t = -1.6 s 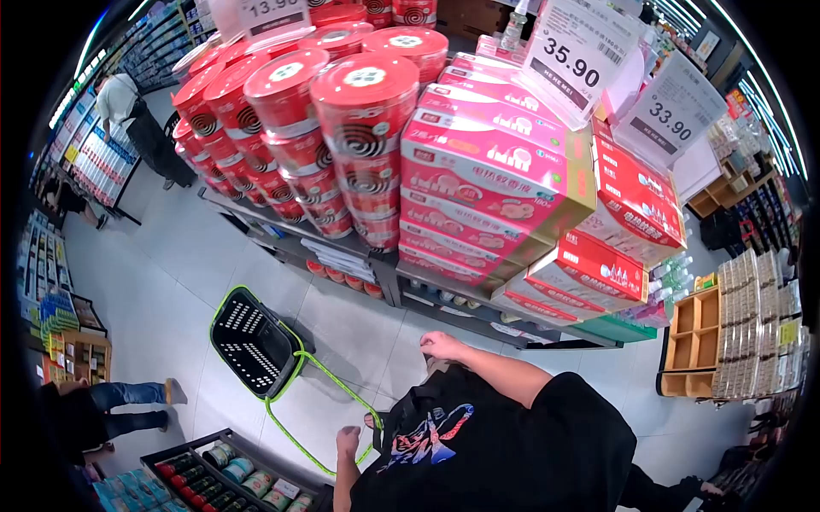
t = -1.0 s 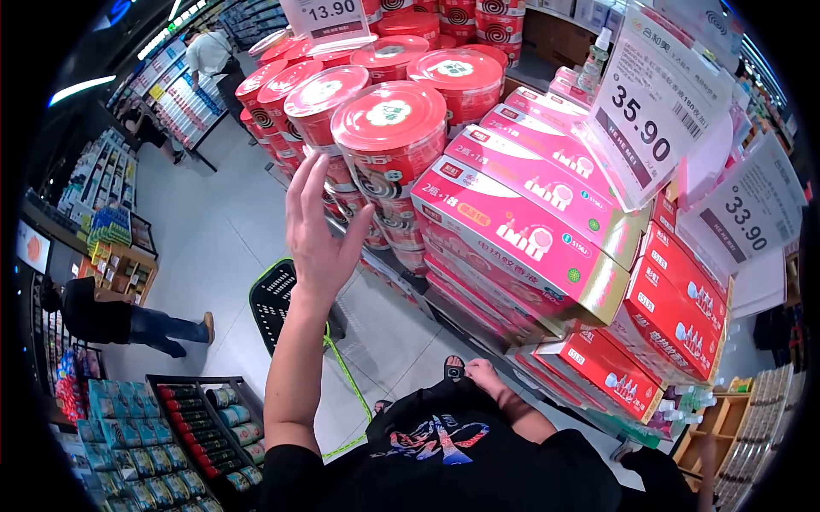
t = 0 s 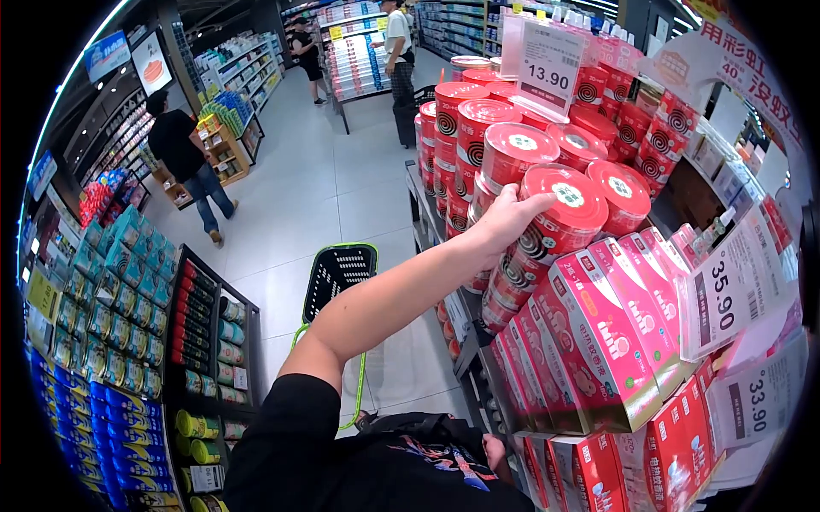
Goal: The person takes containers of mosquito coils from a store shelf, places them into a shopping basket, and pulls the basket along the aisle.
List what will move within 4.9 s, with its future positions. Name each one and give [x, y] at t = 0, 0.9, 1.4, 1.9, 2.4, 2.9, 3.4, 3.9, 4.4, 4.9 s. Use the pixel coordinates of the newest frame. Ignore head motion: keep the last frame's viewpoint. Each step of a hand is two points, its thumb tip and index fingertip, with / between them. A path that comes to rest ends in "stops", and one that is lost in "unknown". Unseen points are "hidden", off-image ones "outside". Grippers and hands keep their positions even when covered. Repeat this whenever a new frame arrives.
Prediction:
red mosquito coil tub: [559, 214] [563, 214] [558, 212] [548, 203] [473, 218] [377, 324] [351, 354] [352, 355] [356, 362] [352, 363]
left hand: [552, 190]/[537, 190] [547, 197]/[544, 199] [533, 193]/[531, 200] [511, 184]/[512, 190] [388, 212]/[410, 205] [301, 329]/[313, 308] [295, 361]/[300, 341] [294, 351]/[304, 339] [300, 358]/[311, 346] [298, 357]/[309, 345]
right hand: [484, 443]/[484, 445] [478, 446]/[478, 445] [482, 443]/[481, 449] [482, 443]/[481, 448] [467, 423]/[465, 422] [398, 340]/[387, 336] [334, 351]/[336, 338] stops

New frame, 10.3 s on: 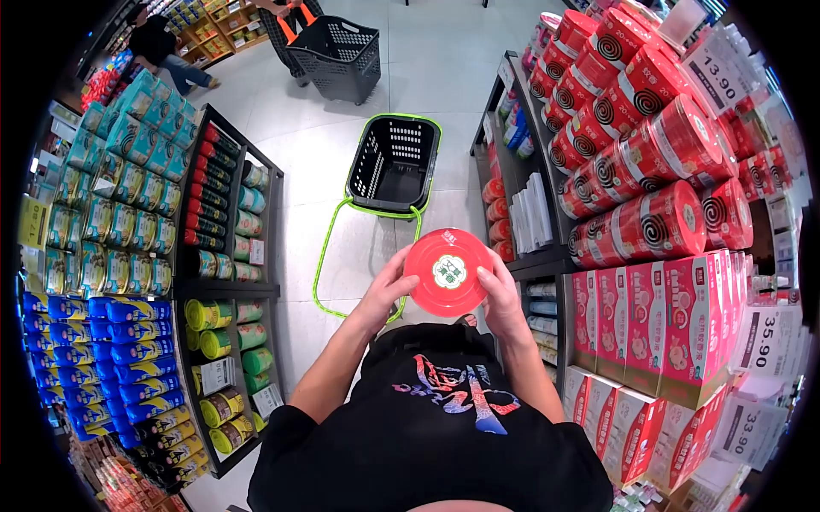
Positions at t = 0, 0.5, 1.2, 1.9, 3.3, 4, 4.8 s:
red mosquito coil tub: [447, 273] [424, 275] [451, 258] [433, 278] [436, 264] [436, 266] [422, 243]
left hand: [416, 278]/[417, 248] [400, 277]/[407, 246] [424, 272]/[413, 237] [407, 274]/[411, 242] [405, 260]/[408, 234] [409, 270]/[414, 235] [386, 239]/[405, 228]
right hand: [485, 269]/[475, 247] [471, 278]/[459, 255] [481, 268]/[471, 247] [467, 270]/[453, 249] [476, 269]/[461, 245] [482, 268]/[466, 243] [486, 262]/[470, 241]

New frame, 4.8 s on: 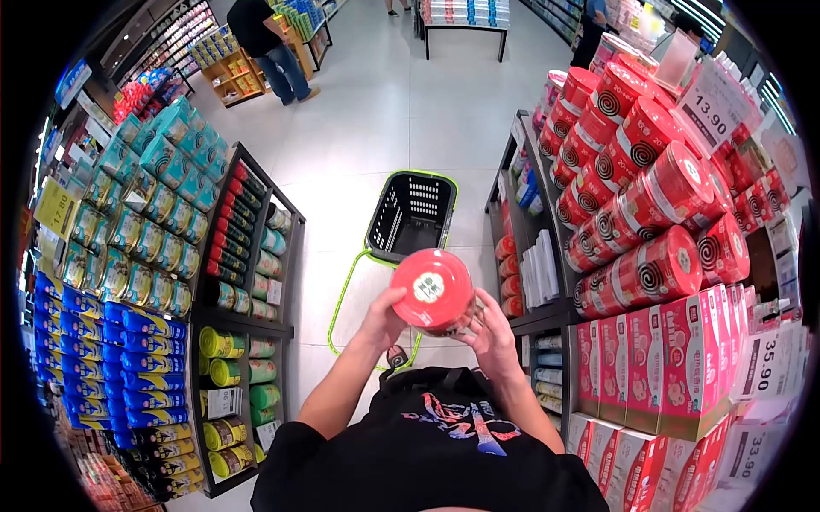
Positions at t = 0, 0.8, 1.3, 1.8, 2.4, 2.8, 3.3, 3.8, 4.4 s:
red mosquito coil tub: [434, 293] [420, 275] [470, 267] [474, 262] [460, 242] [456, 255] [462, 264] [451, 307] [434, 279]
left hand: [403, 288]/[420, 280] [381, 254]/[411, 248] [422, 269]/[432, 252] [417, 281]/[460, 253] [422, 288]/[435, 232] [458, 324]/[397, 229] [391, 268]/[420, 241] [404, 281]/[444, 277] [382, 280]/[416, 265]
right hand: [491, 312]/[477, 293] [486, 313]/[487, 283] [509, 267]/[497, 245] [531, 234]/[503, 236] [534, 226]/[491, 223] [523, 242]/[488, 226] [516, 254]/[488, 224] [485, 272]/[461, 251] [471, 287]/[462, 261]

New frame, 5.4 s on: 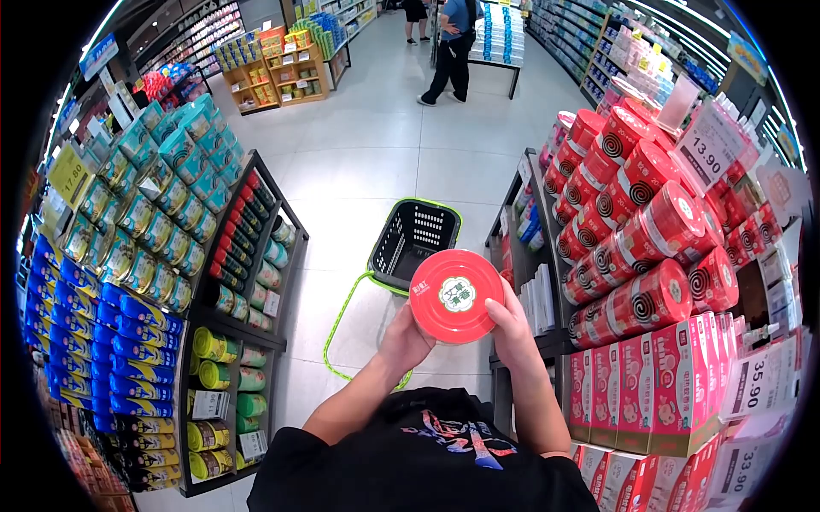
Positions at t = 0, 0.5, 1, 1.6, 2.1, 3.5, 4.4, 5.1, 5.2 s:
red mosquito coil tub: [455, 297] [467, 302] [455, 305] [456, 291] [423, 278] [420, 327] [482, 318] [425, 239] [417, 229]
left hand: [406, 301]/[439, 287] [443, 303]/[445, 283] [433, 303]/[439, 280] [429, 295]/[438, 274] [378, 260]/[410, 247] [388, 309]/[412, 304] [467, 306]/[473, 297] [393, 233]/[397, 229] [379, 232]/[384, 230]
right hand: [493, 300]/[483, 274] [499, 310]/[500, 278] [495, 313]/[493, 283] [498, 311]/[498, 285] [474, 339]/[487, 296] [510, 355]/[516, 345] [510, 323]/[503, 310] [437, 231]/[430, 232] [429, 220]/[423, 224]

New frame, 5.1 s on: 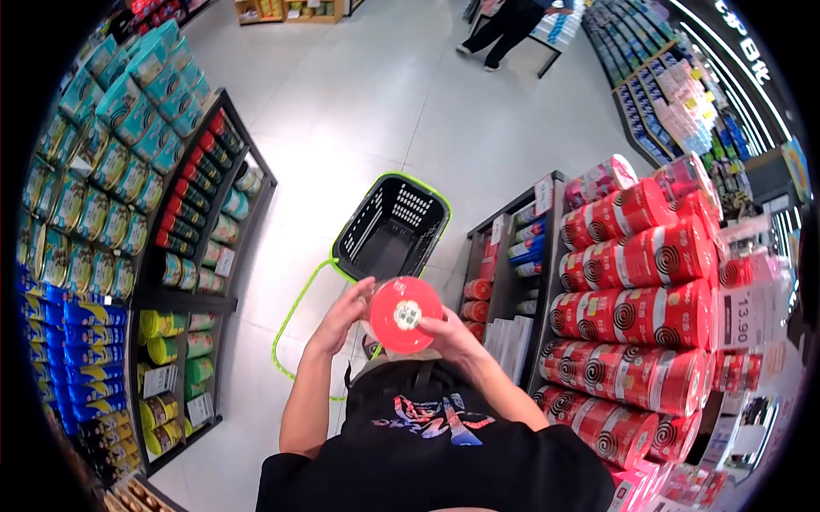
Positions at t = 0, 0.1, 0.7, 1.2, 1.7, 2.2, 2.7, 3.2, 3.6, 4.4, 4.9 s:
red mosquito coil tub: [406, 315] [399, 290] [394, 214] [393, 225] [394, 225] stops
left hand: [366, 307]/[373, 284] [348, 295]/[355, 277] [397, 376]/[398, 385] [414, 398]/[418, 408] [407, 390]/[411, 401] [373, 379]/[376, 386] [332, 362]/[326, 359] [348, 353]/[347, 354] [330, 411]/[330, 405] [260, 424]/[261, 420] [227, 409]/[227, 409]
right hand: [425, 320]/[415, 300] [418, 293]/[408, 281] [400, 216]/[399, 220] [395, 227]/[397, 229] [397, 229]/[399, 229] [394, 248]/[393, 245] [425, 337]/[429, 332] [427, 424]/[428, 422] [384, 474]/[384, 472] [357, 457]/[359, 453] [328, 455]/[330, 453]

